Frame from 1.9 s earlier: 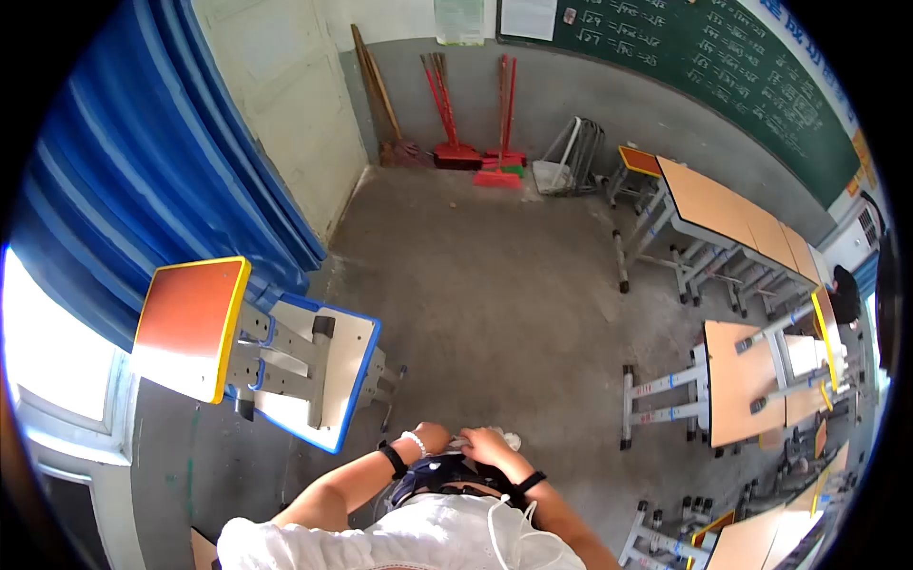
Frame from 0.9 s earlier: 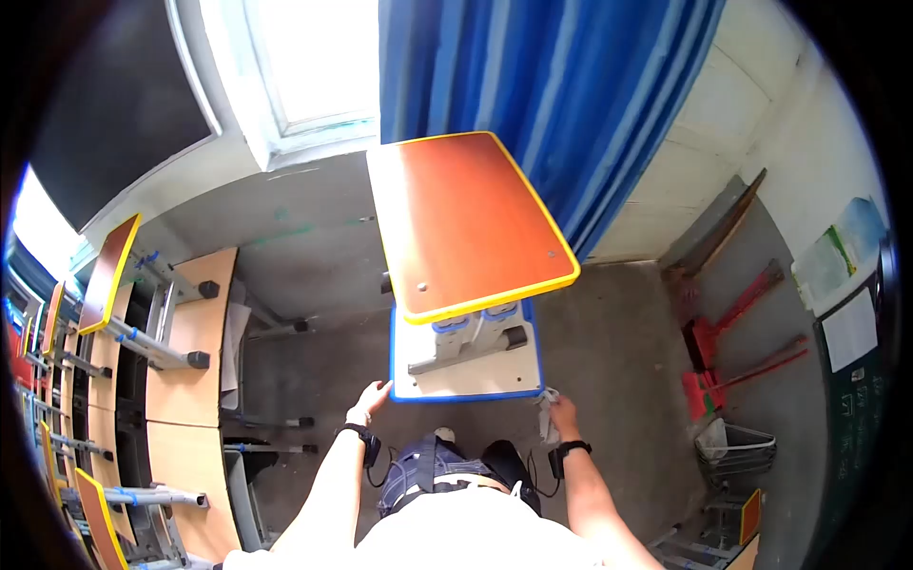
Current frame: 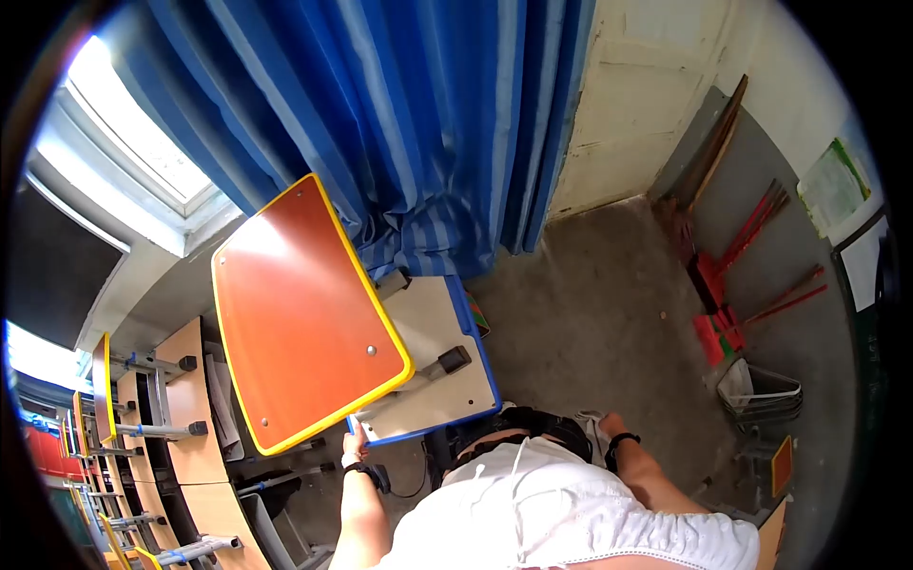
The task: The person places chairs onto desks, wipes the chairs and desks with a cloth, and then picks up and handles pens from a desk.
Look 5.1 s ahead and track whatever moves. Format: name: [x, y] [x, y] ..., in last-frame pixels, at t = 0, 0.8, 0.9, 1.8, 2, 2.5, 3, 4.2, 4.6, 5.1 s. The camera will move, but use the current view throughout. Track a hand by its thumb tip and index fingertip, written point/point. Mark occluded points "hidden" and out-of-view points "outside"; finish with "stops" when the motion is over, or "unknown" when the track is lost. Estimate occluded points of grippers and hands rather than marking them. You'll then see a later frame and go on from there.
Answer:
grey cloth: [592, 430] [575, 384] [579, 401] [478, 294] [449, 353] [483, 391] [464, 349] [476, 314] [486, 374] [419, 456]
orange stool with yellow rim: [302, 313] [302, 313] [302, 313] [314, 309] [316, 311] [337, 305] [333, 266] [326, 277] [325, 297] [306, 318]
white desk with blue rim: [424, 359] [424, 359] [427, 358] [411, 390] stops
left hand: [357, 420]/[359, 436] [368, 423]/[368, 438] [374, 423]/[368, 440] [265, 430]/[265, 412] [265, 428]/[263, 412] [264, 436]/[265, 417] [256, 392]/[259, 375] [248, 382]/[253, 363] [245, 392]/[249, 372] [367, 496]/[380, 464]
right hand: [600, 420]/[600, 423] [582, 375]/[581, 373] [588, 396]/[588, 394] [494, 284]/[484, 271] [400, 282]/[395, 290] [412, 337]/[411, 354] [397, 287]/[401, 308] [487, 293]/[473, 281] [487, 404]/[475, 393] [433, 427]/[411, 429]

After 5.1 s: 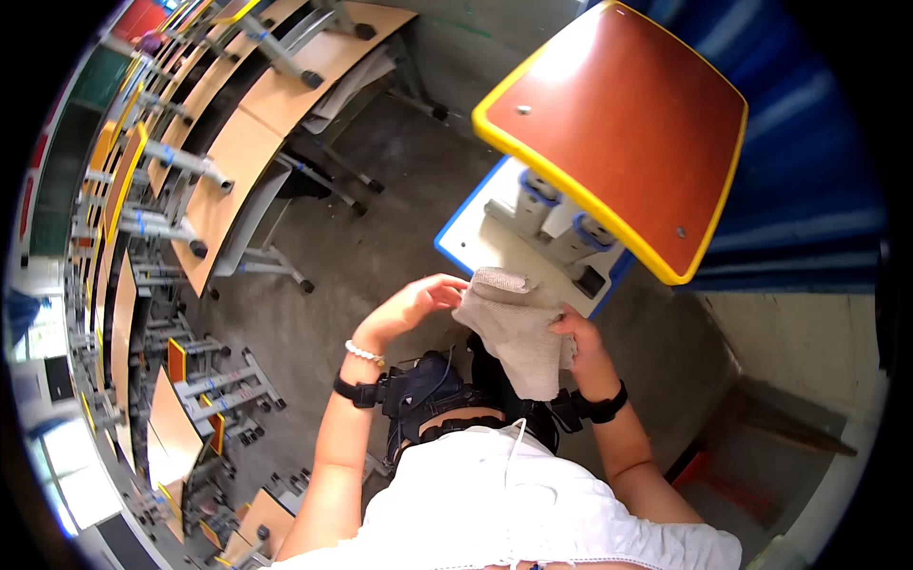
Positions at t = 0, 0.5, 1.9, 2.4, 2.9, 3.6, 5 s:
grey cloth: [514, 325] [345, 386] [198, 435] [208, 478] [225, 515] [282, 519] outside
left hand: [434, 300]/[466, 284] [321, 393]/[309, 371] [211, 454]/[200, 453] [218, 479]/[216, 483] [246, 529]/[247, 532] outside outside
right hand: [559, 324]/[530, 296] [359, 391]/[342, 363] [187, 421]/[196, 428] [199, 465]/[206, 474] [216, 504]/[221, 504] [279, 508]/[286, 524] outside

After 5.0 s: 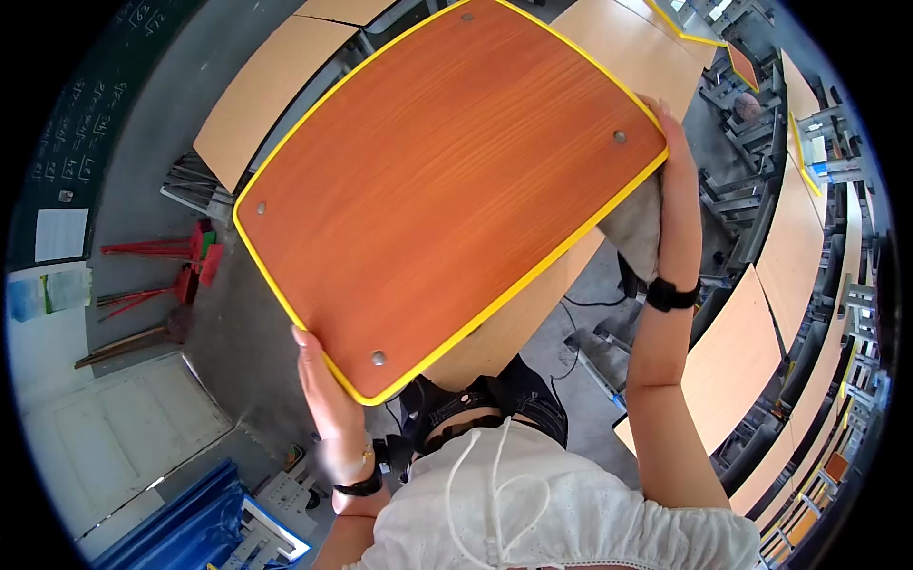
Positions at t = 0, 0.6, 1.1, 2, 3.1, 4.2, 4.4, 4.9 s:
grey cloth: [635, 225] [614, 281] [469, 420] [456, 413] [659, 439] [666, 425] stops
orange stool with yellow rim: [445, 192] [434, 206] [473, 214] stops
light wooden desk: [514, 313] [463, 295] [444, 288] [462, 278] [511, 268] [451, 300] [421, 338] [465, 285]
left hand: [300, 336]/[316, 304] [329, 332]/[362, 338] [349, 271]/[341, 266] [358, 280]/[347, 265] [352, 299]/[343, 285] [366, 289]/[358, 279] stops
right hand: [668, 107]/[628, 102] [657, 192]/[663, 192] [466, 388]/[486, 397] [472, 388]/[478, 390] [670, 451]/[682, 443] [512, 360]/[517, 369] [515, 360]/[518, 371] [527, 356]/[529, 367]

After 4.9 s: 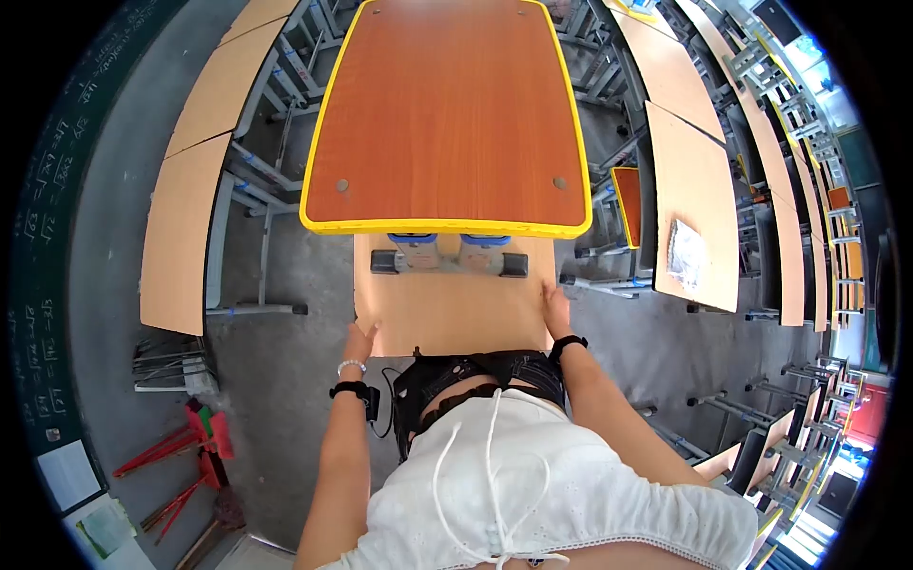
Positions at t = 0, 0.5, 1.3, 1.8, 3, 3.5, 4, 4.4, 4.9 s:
grey cloth: [686, 252] [686, 252] [683, 256] [606, 330] [264, 392] [153, 323] [174, 311] [165, 297] [130, 287]
left hand: [377, 326]/[360, 327] [382, 329]/[360, 329] [447, 414]/[426, 402] [441, 402]/[430, 390] [343, 496]/[349, 495] [243, 466]/[248, 464] [204, 447]/[207, 447] [169, 412]/[175, 412] [141, 333]/[145, 333]
right hand: [544, 282]/[551, 294] [549, 286]/[551, 293] [669, 275]/[675, 272] [605, 326]/[607, 320] [262, 385]/[266, 372] [156, 319]/[157, 305] [186, 331]/[186, 319] [173, 314]/[176, 307] [137, 275]/[142, 272]

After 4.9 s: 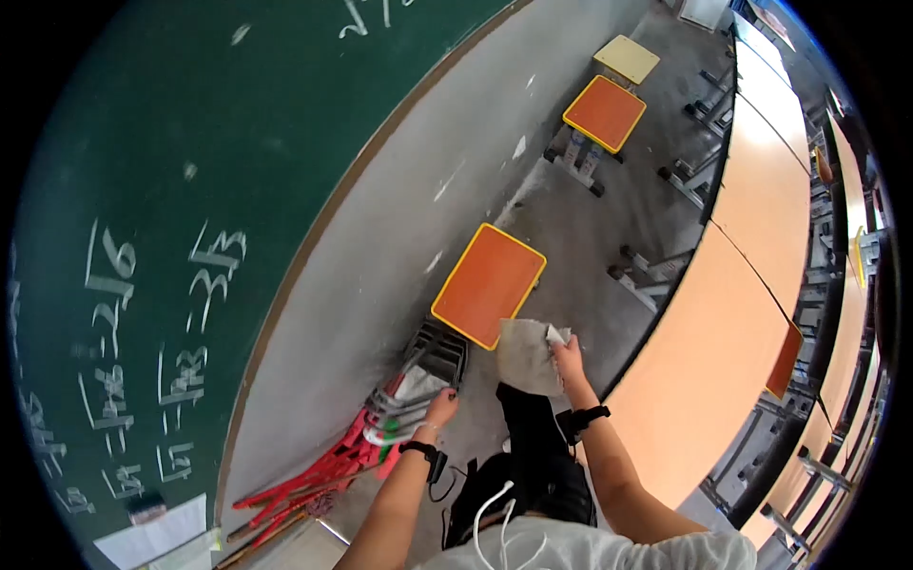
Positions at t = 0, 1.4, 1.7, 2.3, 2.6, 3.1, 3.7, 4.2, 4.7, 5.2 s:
grey cloth: [531, 355] [522, 322] [533, 353] [568, 475] outside outside outside outside [820, 464] [818, 444]
orange stool with yellow rim: [488, 285] [503, 295] [505, 322] [494, 426] [459, 534] outside outside outside [800, 473] [795, 465]
left hand: [458, 397]/[455, 391] [480, 257]/[470, 273] [458, 280]/[457, 303] [380, 428]/[413, 404] [347, 527]/[374, 505] outside outside outside/[737, 559] [802, 505]/[795, 469] [799, 510]/[789, 477]
right hand: [556, 343]/[558, 335] [531, 301]/[525, 300] [543, 330]/[538, 326] [591, 466]/[593, 437] outside/[554, 564] outside outside outside [824, 497]/[828, 477] [832, 471]/[834, 450]

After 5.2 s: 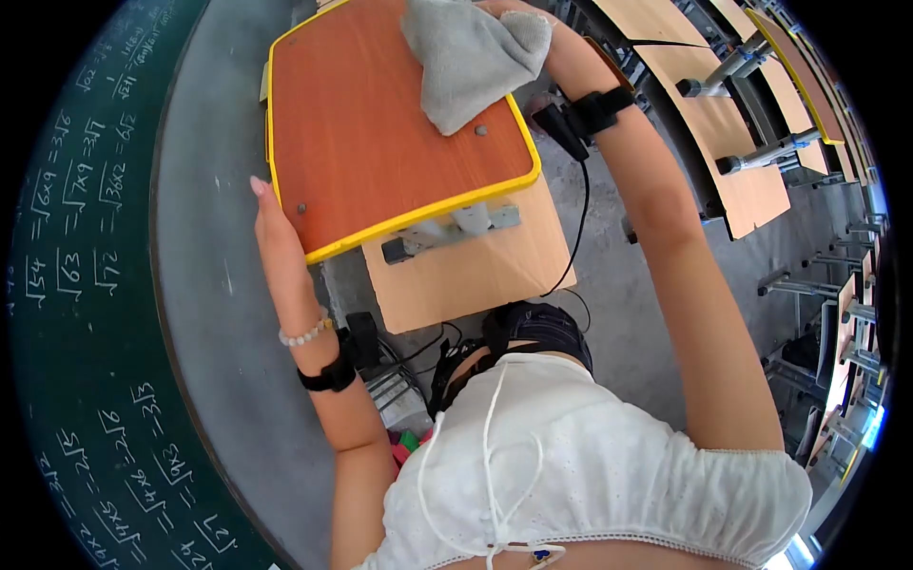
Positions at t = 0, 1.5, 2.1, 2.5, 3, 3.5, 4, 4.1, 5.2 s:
grey cloth: [471, 57] [330, 364] [262, 344] [244, 248] [339, 87] [392, 101] stops
orange stool with yellow rim: [392, 121] [400, 71] [400, 71] [400, 71] [400, 71] [400, 71] [400, 71] [400, 71] hidden
orange stool with yellow rim: [282, 124] [282, 124] [282, 124] [282, 124] [282, 124] [282, 124] [282, 124] [283, 120] [260, 93]
left hand: [255, 181]/[297, 168] [280, 368]/[289, 364] [253, 361]/[251, 351] [226, 257]/[229, 252] [242, 168]/[246, 154] [237, 121]/[245, 119] [260, 130]/[261, 133] [265, 125]/[263, 131] [230, 100]/[245, 106]
right hand: [476, 29]/[465, 28] [344, 363]/[338, 356] [242, 344]/[241, 337] [243, 249]/[242, 244] [325, 103]/[321, 94] [352, 125]/[380, 113] [291, 106]/[295, 107] [282, 125]/[287, 123] [290, 67]/[284, 73]

